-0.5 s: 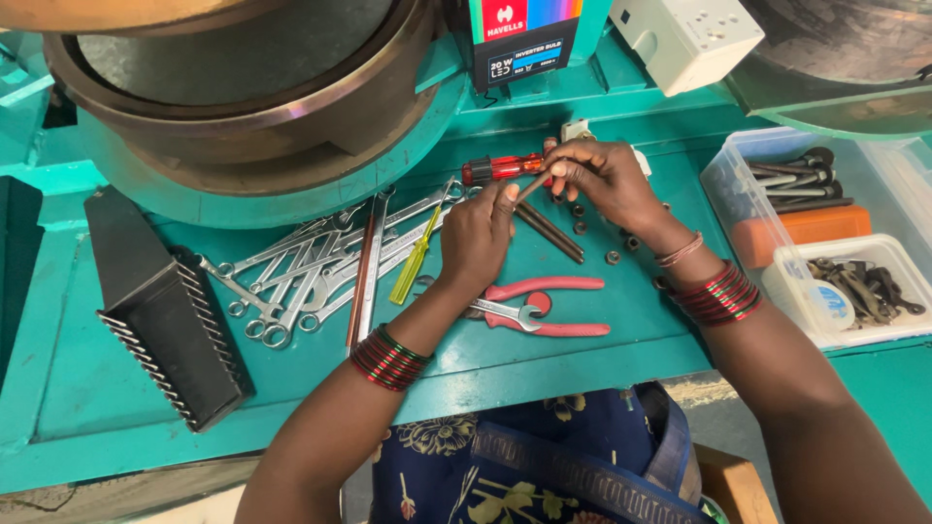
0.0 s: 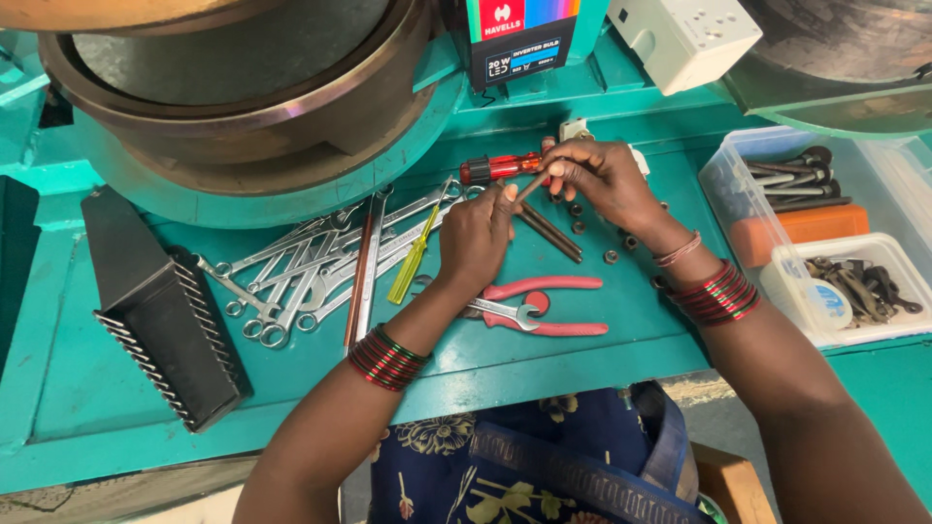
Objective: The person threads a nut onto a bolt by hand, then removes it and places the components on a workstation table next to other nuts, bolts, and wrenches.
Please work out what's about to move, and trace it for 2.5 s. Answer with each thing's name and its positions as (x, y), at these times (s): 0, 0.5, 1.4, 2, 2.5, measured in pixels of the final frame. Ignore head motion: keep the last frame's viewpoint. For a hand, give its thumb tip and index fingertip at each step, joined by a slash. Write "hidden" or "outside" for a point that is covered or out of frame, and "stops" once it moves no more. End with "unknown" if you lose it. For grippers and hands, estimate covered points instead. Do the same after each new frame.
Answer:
left hand: (515, 189)/(517, 202) (525, 200)/(523, 202) (529, 180)/(519, 167) (520, 184)/(500, 160) (508, 168)/(498, 173)

